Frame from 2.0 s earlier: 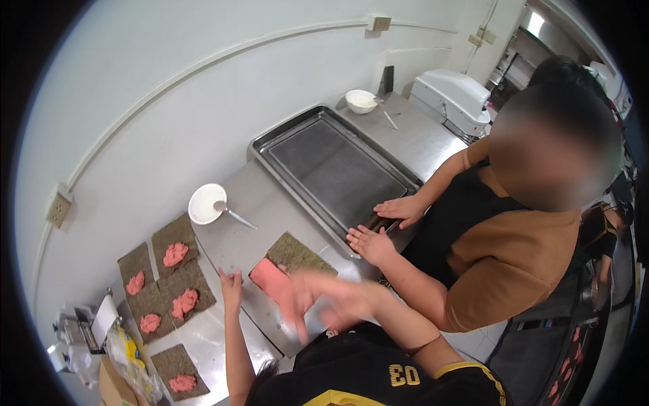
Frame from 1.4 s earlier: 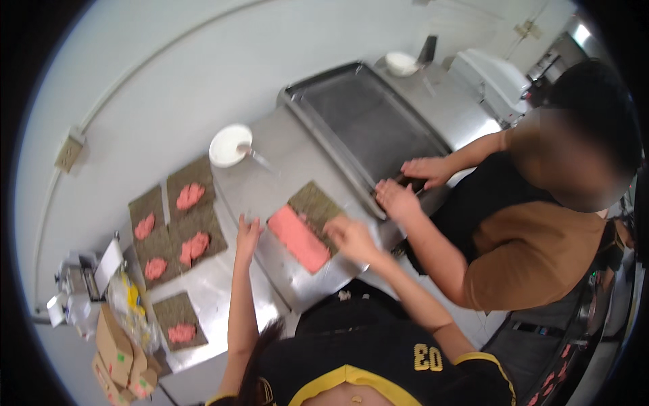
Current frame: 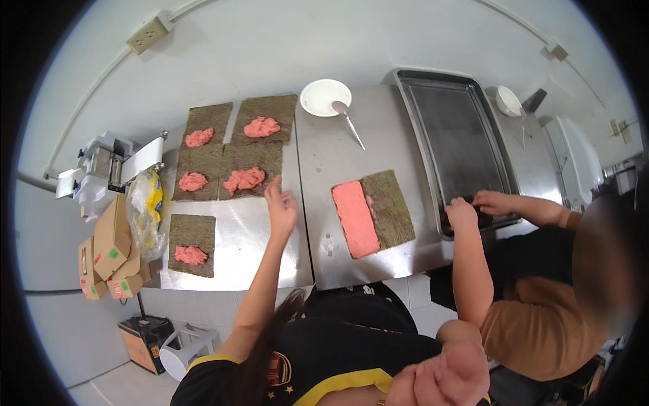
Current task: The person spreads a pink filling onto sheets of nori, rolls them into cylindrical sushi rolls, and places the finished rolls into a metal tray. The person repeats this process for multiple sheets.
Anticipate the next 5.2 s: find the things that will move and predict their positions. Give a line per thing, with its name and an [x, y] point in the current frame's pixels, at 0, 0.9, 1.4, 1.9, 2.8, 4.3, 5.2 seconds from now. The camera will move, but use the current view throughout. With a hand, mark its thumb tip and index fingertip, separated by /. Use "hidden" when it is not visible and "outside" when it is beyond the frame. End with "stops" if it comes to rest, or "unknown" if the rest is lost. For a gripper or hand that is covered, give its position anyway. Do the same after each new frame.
left hand: [289, 201]/[278, 176] [323, 187]/[321, 183] [320, 215]/[319, 217] [333, 246]/[341, 240] [342, 223]/[335, 202] [360, 213]/[350, 195] [365, 213]/[357, 194]
right hand: [375, 361]/[378, 357] [360, 250]/[362, 246] [360, 267]/[359, 262] [360, 259]/[363, 255] [400, 240]/[401, 226] [375, 250]/[380, 252] [366, 242]/[369, 225]

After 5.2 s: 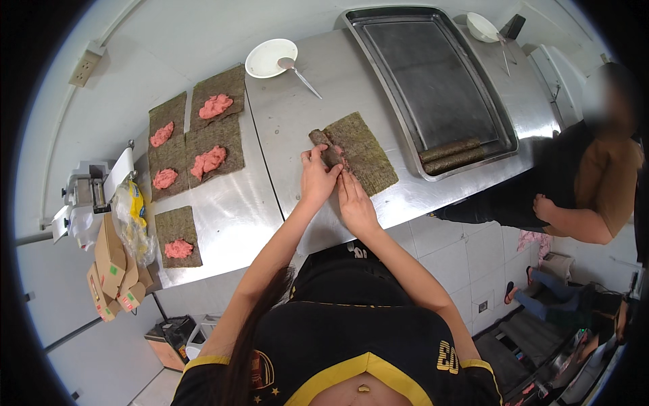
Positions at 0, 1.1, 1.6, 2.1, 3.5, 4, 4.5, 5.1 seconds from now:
nori sheet with pink filling (sushi roll): [350, 159] [350, 159] [352, 156] [349, 159] [338, 182] stops
left hand: [337, 165]/[324, 147] [326, 166]/[340, 151] [329, 172]/[337, 157] [321, 170]/[331, 155] [311, 199]/[313, 186] [319, 200]/[326, 185] [319, 197]/[326, 184] [321, 194]/[325, 175]
right hand: [344, 197]/[344, 177] [345, 185]/[350, 172] [348, 185]/[351, 171] [342, 178]/[343, 166] [356, 201]/[351, 192] [343, 194]/[338, 188] [360, 196]/[352, 188] [381, 192]/[375, 184]

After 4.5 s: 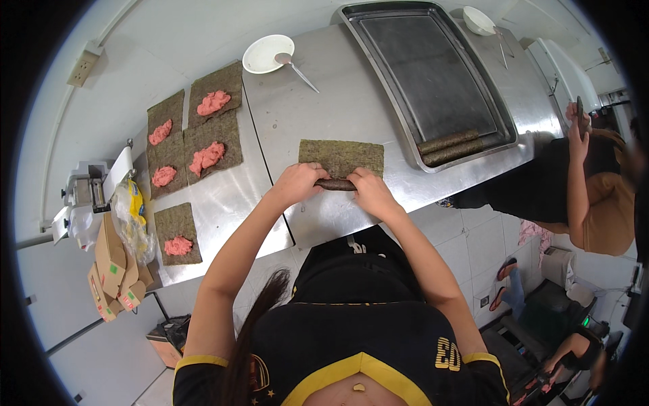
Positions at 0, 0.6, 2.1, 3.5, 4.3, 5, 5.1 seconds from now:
left hand: [318, 190]/[324, 178] [320, 187]/[324, 168] [315, 181]/[320, 166] [311, 180]/[316, 167] [322, 177]/[327, 163] stops
right hand: [359, 189]/[351, 181] [380, 185]/[374, 177] [347, 182]/[340, 168] [373, 183]/[370, 174] [351, 176]/[347, 165] [358, 176]/[355, 164] [350, 177]/[346, 163]

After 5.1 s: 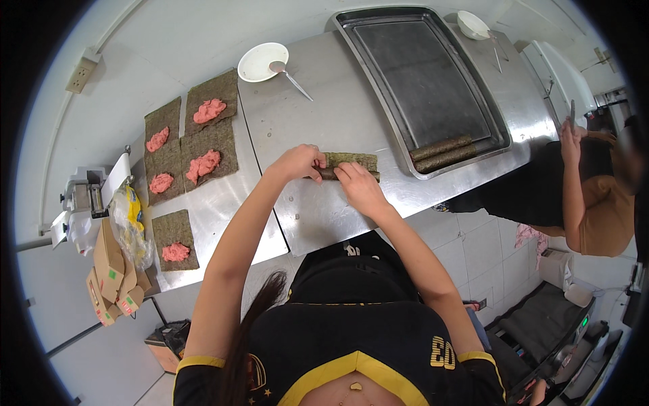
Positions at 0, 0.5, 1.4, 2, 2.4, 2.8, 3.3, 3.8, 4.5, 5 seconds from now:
left hand: [318, 182]/[320, 166] [318, 179]/[324, 163] [315, 181]/[320, 165] [323, 184]/[325, 168] [311, 183]/[315, 168] [303, 182]/[307, 167] [300, 181]/[304, 167] [303, 180]/[307, 166] [305, 174]/[308, 157] [317, 180]/[318, 166]
right hand: [344, 184]/[340, 171] [344, 176]/[340, 165] [368, 178]/[366, 171] [346, 176]/[344, 171] [347, 175]/[345, 170] [349, 177]/[345, 169] [340, 176]/[336, 169] [359, 180]/[354, 166] [350, 178]/[341, 162] [355, 177]/[346, 163]

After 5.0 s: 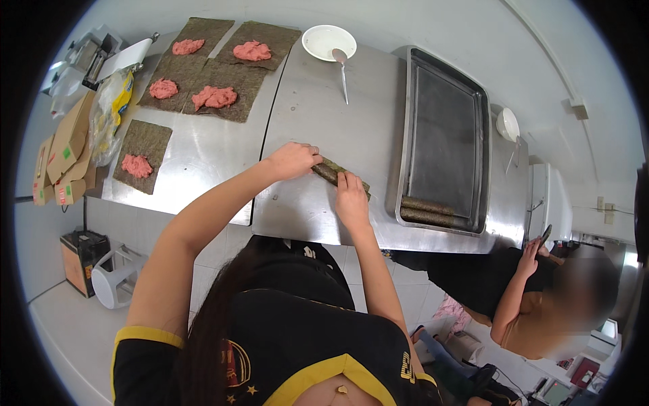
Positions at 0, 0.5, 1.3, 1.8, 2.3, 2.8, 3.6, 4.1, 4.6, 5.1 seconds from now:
nori sheet with pink filling (sushi roll): [334, 174] [337, 177] [316, 163] stops
left hand: [308, 173]/[315, 161] [307, 171]/[315, 160] [304, 163]/[297, 152] [300, 154]/[296, 144] [296, 137]/[292, 129] [294, 138]/[290, 129] [292, 148]/[290, 137] [299, 162]/[294, 148] [304, 168]/[299, 145] [294, 157]/[303, 151]
right hand: [341, 190]/[341, 174] [352, 200]/[358, 185] [328, 161]/[324, 156] [333, 149]/[321, 142] [333, 122]/[317, 115] [339, 120]/[319, 111] [337, 122]/[321, 120] [345, 143]/[328, 131] [334, 155]/[332, 144] [324, 189]/[329, 170]

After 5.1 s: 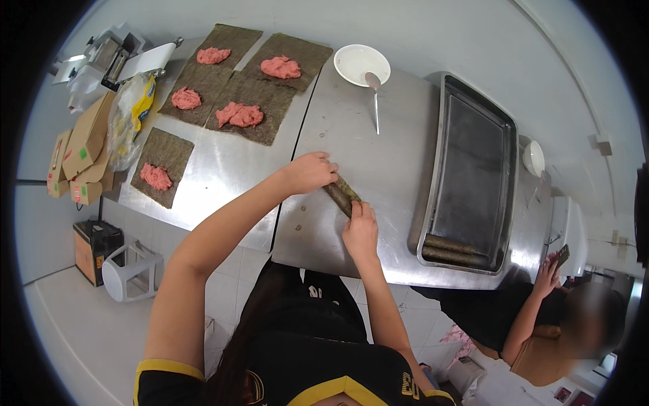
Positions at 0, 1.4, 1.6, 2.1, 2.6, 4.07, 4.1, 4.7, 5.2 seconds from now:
nori sheet with pink filling (sushi roll): [341, 192] [346, 202] [344, 200] [329, 189] [321, 164] stops
left hand: [320, 185]/[329, 179] [316, 190]/[325, 180] [315, 190]/[325, 181] [317, 212]/[311, 189] [318, 177]/[312, 156] stops
right hand: [347, 220]/[355, 201] [358, 230]/[366, 220] [353, 224]/[361, 209] [337, 210]/[340, 194] [323, 180]/[330, 165] [327, 154]/[314, 141] [328, 156]/[316, 143] [344, 78]/[353, 75] [337, 174]/[328, 160]

